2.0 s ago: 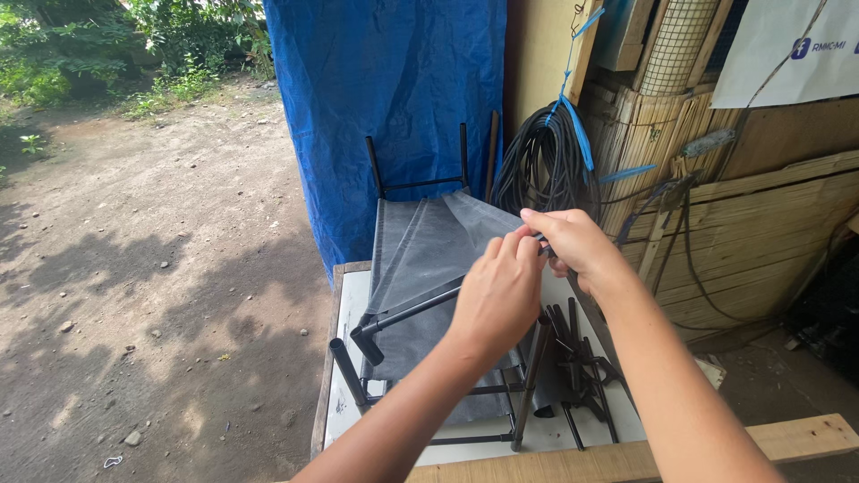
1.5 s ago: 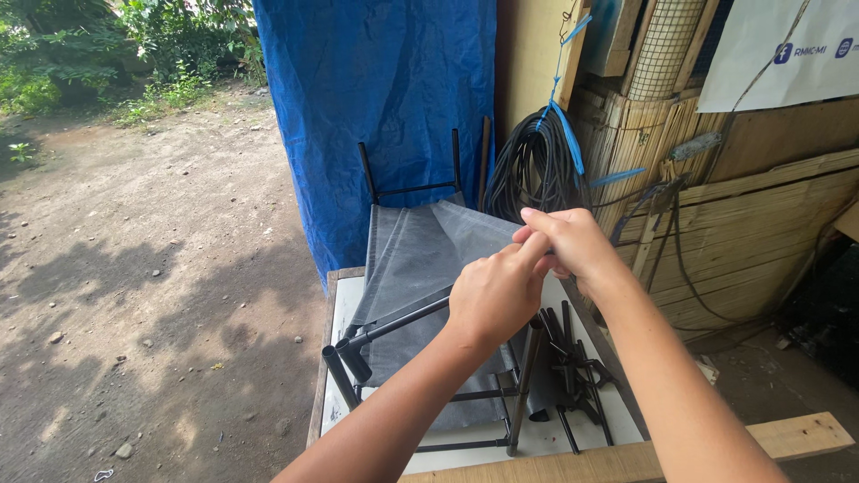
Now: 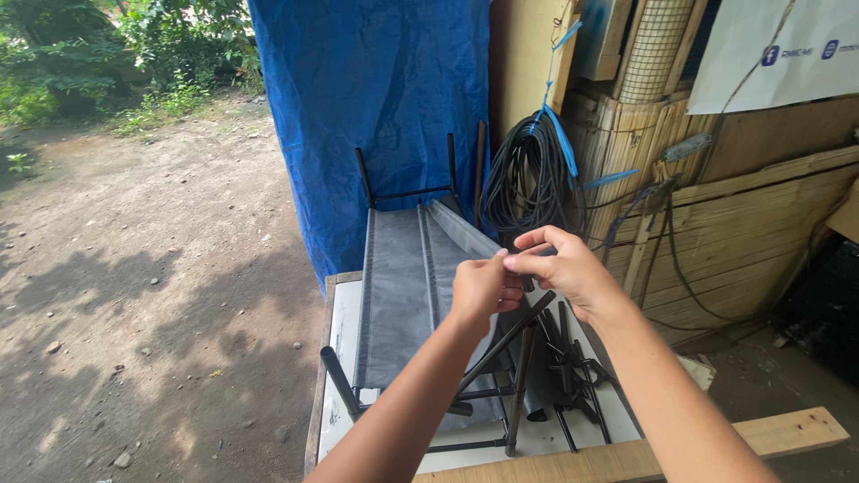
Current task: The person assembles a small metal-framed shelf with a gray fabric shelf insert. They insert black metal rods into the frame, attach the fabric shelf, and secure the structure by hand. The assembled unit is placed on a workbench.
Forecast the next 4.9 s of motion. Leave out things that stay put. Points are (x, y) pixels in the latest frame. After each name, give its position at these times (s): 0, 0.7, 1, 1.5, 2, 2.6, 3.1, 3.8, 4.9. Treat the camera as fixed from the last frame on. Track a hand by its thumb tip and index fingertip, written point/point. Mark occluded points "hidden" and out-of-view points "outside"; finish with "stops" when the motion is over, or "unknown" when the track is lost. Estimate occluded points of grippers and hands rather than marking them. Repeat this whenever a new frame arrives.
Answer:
gray fabric shelf panel with side rods: (459, 255) (451, 254) (448, 251) (445, 252) (444, 247) (446, 246) (438, 238) (451, 239) (441, 235)
short black metal rod: (505, 341) (496, 347) (499, 342) (501, 346) (488, 356) (468, 406) (453, 442) (456, 438) hidden
black plastic corner connector: (528, 275) (512, 259) (513, 251) (498, 259) (473, 284) (465, 316) hidden hidden hidden
black plastic corner connector: (458, 407) (458, 405) (460, 405) (452, 407) (426, 410) hidden hidden hidden hidden
left hand: (505, 249)/(519, 271) (495, 243)/(506, 250) (491, 247)/(497, 244) (487, 253)/(513, 267) (462, 266)/(481, 284) (481, 317)/(455, 291) (468, 326)/(445, 301) (464, 364)/(468, 338) (475, 331)/(456, 336)
right hand: (513, 264)/(520, 248) (503, 284)/(499, 236) (498, 267)/(507, 243) (522, 187)/(503, 222) (454, 230)/(464, 235) (462, 245)/(457, 260) (443, 252)/(438, 279) (468, 266)/(474, 269) (454, 265)/(456, 273)

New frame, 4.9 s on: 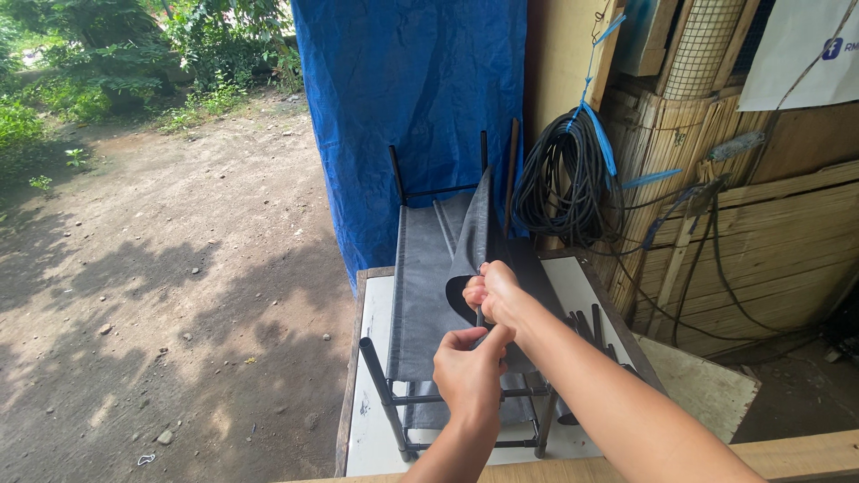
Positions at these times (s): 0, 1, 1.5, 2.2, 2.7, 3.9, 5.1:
gray fabric shelf panel with side rods: (471, 235) (469, 233) (472, 233) (471, 233) (468, 236) (482, 254) (472, 233)
short black metal rod: hidden (493, 428) (489, 430) (489, 434) (488, 436) (507, 426) (536, 371)
black plastic corner connector: hidden hidden hidden hidden hidden (502, 400) (485, 332)
left hand: (508, 332)/(487, 336) (504, 338)/(491, 336) (481, 321)/(478, 308) (505, 329)/(485, 344) (473, 326)/(488, 336) (519, 386)/(481, 383) (511, 335)/(476, 343)
right hand: (483, 266)/(485, 274) (487, 265)/(488, 269) (490, 255)/(494, 267) (485, 263)/(491, 276) (477, 263)/(488, 272) (499, 313)/(509, 305) (477, 257)/(473, 274)

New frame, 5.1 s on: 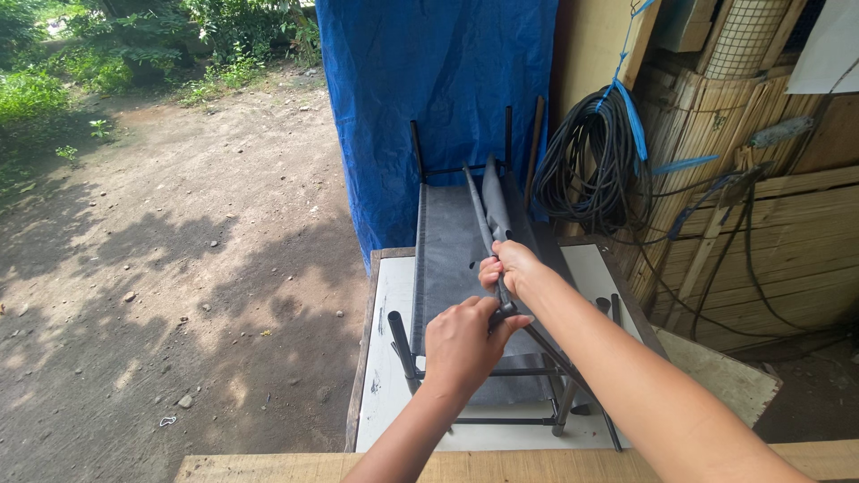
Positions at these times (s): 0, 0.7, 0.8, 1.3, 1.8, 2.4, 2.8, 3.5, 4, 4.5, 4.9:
gray fabric shelf panel with side rods: (491, 215) (494, 151) (496, 145) (518, 138) (546, 155) (519, 140) (524, 136) (510, 142) (510, 141) (515, 148) (511, 179)
short black metal rod: (553, 357) (547, 336) (552, 331) (479, 305) (458, 250) (496, 319) (502, 253) (497, 237) (506, 236) (481, 328) (532, 341)
black plastic corner connector: hidden (452, 323) (454, 318) (418, 319) (483, 290) (475, 300) (510, 304) (503, 276) (494, 276) (467, 300) (473, 228)
black plastic corner connector: (503, 315) (464, 292) (463, 284) (439, 232) (440, 193) (498, 207) (488, 196) (485, 198) (494, 199) (490, 239) (469, 279)
left hand: (531, 320)/(493, 326) (492, 304)/(473, 291) (491, 295)/(476, 288) (406, 273)/(421, 282) (464, 250)/(470, 255) (502, 253)/(521, 269) (509, 260)/(495, 244) (504, 232)/(496, 246) (506, 233)/(510, 240) (470, 271)/(493, 273) (471, 199)/(479, 219)
right hand: (495, 240)/(491, 257) (496, 191)/(483, 213) (491, 188)/(477, 211) (496, 163)/(480, 166) (503, 157)/(508, 154) (524, 153)/(533, 164) (519, 159)/(533, 160) (511, 162)/(528, 165) (518, 163)/(535, 167) (519, 172)/(530, 184) (494, 201)/(481, 212)

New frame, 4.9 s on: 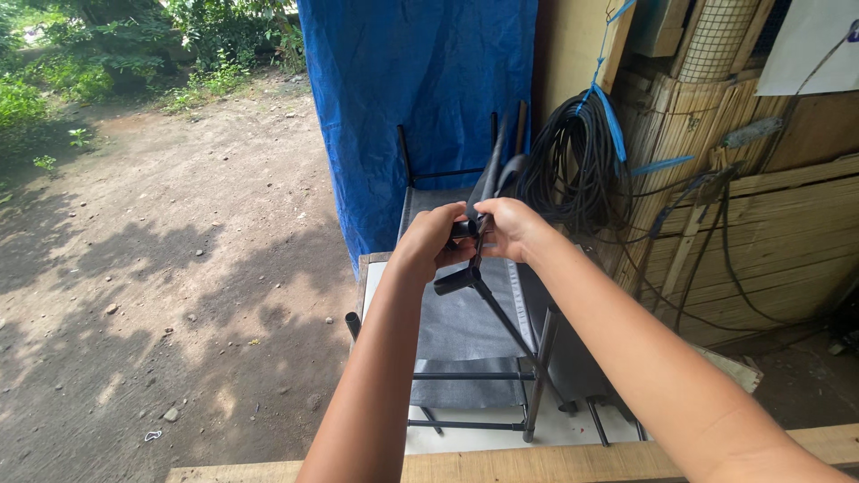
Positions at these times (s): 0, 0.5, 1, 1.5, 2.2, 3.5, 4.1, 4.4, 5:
gray fabric shelf panel with side rods: (497, 181) (474, 206) (475, 215) (467, 195) (447, 197) (431, 201) (437, 208) (445, 209) (446, 188)
short black metal rod: (521, 341) (565, 302) (560, 331) (576, 257) (570, 237) (577, 269) (594, 282) (614, 171) (548, 259)
black plastic corner connector: (460, 231) (456, 244) (482, 198) (565, 268) (619, 313) hidden hidden hidden hidden
black plastic corner connector: (458, 280) (482, 287) (471, 278) (451, 251) (435, 273) (451, 286) (444, 302) (461, 300) (504, 237)
left hand: (457, 202)/(466, 222) (480, 226)/(478, 240) (469, 223)/(479, 235) (446, 200)/(441, 204) (427, 211)/(433, 216) (432, 221)/(439, 230) (430, 234)/(436, 242) (442, 235)/(446, 243) (463, 198)/(465, 207)
right hand: (480, 203)/(468, 215) (486, 206)/(506, 236) (490, 179)/(488, 186) (486, 262)/(512, 231) (611, 299)/(610, 306) (476, 275)/(487, 259) (518, 233)/(524, 257) (642, 95)/(636, 115) (494, 266)/(517, 256)

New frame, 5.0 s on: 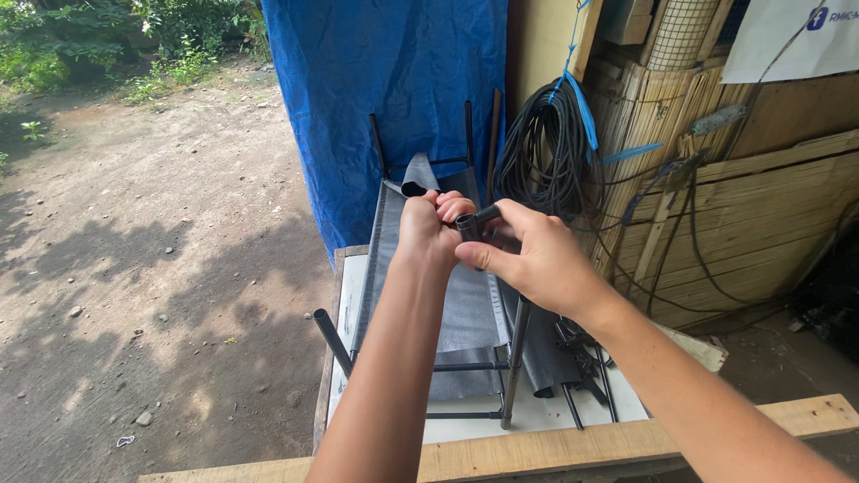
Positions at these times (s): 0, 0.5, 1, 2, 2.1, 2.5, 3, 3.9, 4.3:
gray fabric shelf panel with side rods: (419, 177) (405, 189) (380, 194) (338, 169) (336, 157) (370, 163) (360, 153) (408, 164) (409, 163)
short black metal rod: (517, 247) (574, 243) (580, 339) (564, 347) (562, 348) (592, 244) (568, 229) (603, 267) (590, 271)
black plastic corner connector: (472, 225) (479, 254) (494, 257) (485, 288) (479, 288) (495, 284) (557, 238) (590, 206) (582, 217)
left hand: (436, 187)/(438, 197) (446, 212)/(445, 221) (425, 217)/(425, 226) (387, 205)/(411, 211) (386, 196)/(413, 203) (406, 200)/(427, 213) (405, 207)/(426, 226) (431, 247)/(434, 273) (430, 249)/(436, 276)
right hand: (463, 254)/(487, 244) (498, 278)/(497, 256) (513, 227)/(507, 261) (487, 239)/(491, 267) (470, 265)/(484, 291) (500, 294)/(501, 280) (537, 243)/(555, 217) (583, 203)/(603, 201) (576, 218)/(589, 214)

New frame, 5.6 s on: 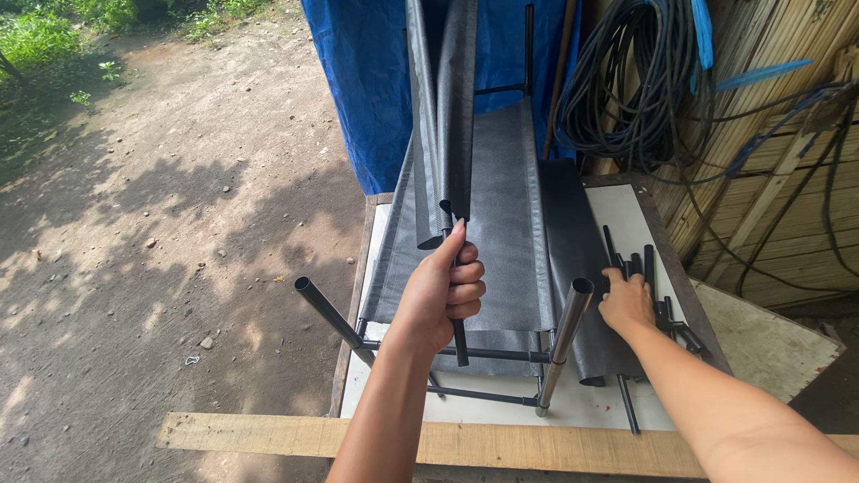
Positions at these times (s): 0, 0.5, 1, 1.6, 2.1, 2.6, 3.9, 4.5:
gray fabric shelf panel with side rods: (440, 114) (438, 112) (484, 76) (599, 172) (584, 210) (581, 241) (556, 250) (556, 250)
left hand: (457, 224)/(462, 259) (455, 225)/(462, 261) (457, 192)/(515, 255) (619, 359)/(599, 306) (587, 339)/(583, 287) (573, 363)/(578, 305) (590, 391)/(576, 366) (590, 398)/(573, 362)
right hand: (606, 299)/(605, 274) (605, 285)/(615, 260) (496, 122)/(496, 131) (645, 258)/(662, 251) (600, 289)/(636, 278) (582, 305)/(619, 285) (584, 269)/(615, 338) (566, 322)/(595, 334)

